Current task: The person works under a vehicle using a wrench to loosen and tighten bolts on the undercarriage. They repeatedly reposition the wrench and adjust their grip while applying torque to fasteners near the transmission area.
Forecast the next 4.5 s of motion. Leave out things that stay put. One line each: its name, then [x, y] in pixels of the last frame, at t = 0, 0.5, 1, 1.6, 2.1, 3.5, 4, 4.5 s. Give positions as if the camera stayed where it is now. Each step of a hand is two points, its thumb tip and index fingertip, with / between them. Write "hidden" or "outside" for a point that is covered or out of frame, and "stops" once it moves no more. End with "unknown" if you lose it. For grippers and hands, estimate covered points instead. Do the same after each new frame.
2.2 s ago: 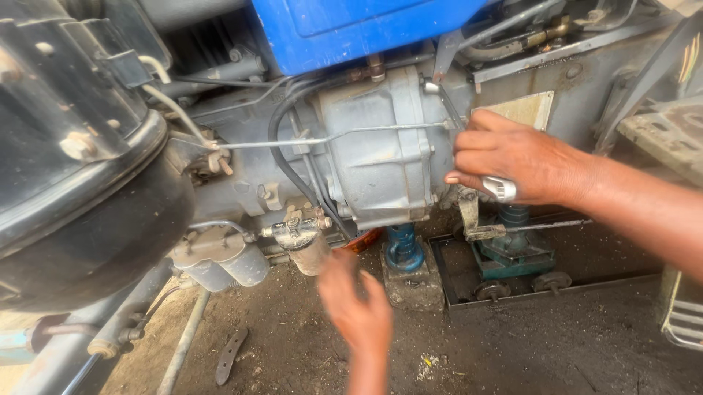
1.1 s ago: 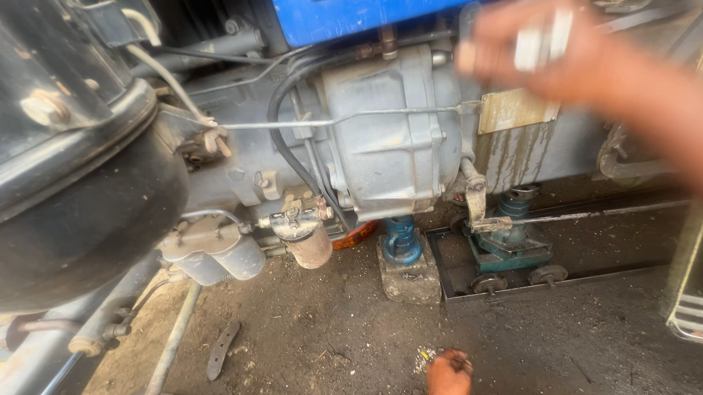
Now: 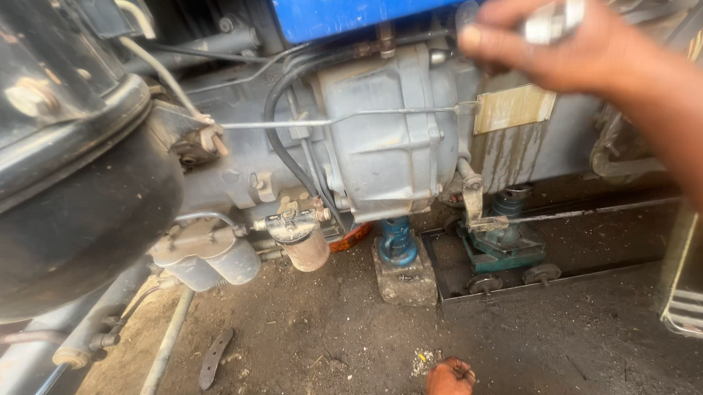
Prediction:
silver offset ring wrench: [516, 35] [483, 205] [465, 326] [478, 341] [486, 342] [490, 348] stops
left hand: [469, 375]/[466, 369] [452, 311]/[467, 309] [478, 324]/[484, 322] [491, 352]/[496, 352] [496, 357]/[505, 361] [498, 360]/[508, 365] stops
right hand: [466, 58]/[491, 79] [478, 261]/[493, 250] [449, 77]/[446, 70] [450, 54]/[449, 65] [442, 68]/[436, 50] unknown

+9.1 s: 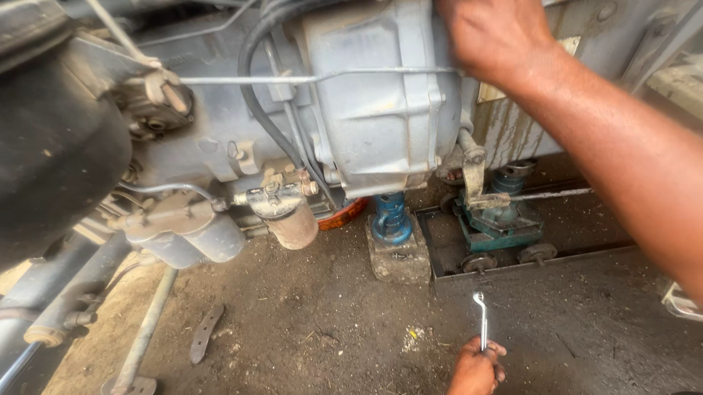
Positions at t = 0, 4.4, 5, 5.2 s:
right hand: [462, 11]/[455, 8] [454, 5]/outside [449, 10]/outside [448, 16]/outside

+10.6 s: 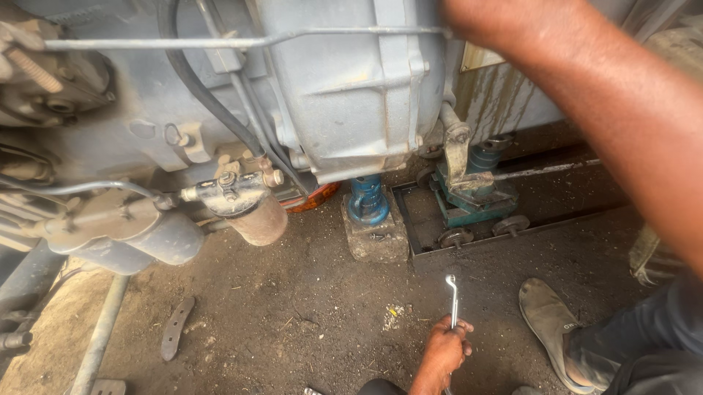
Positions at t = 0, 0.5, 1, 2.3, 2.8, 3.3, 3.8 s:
silver offset ring wrench: [454, 318] [455, 316] [448, 309] [467, 286] [455, 302] [452, 312] [441, 315]
left hand: [462, 326]/[471, 329] [461, 323]/[471, 329] [456, 314]/[466, 313] outside outside outside outside

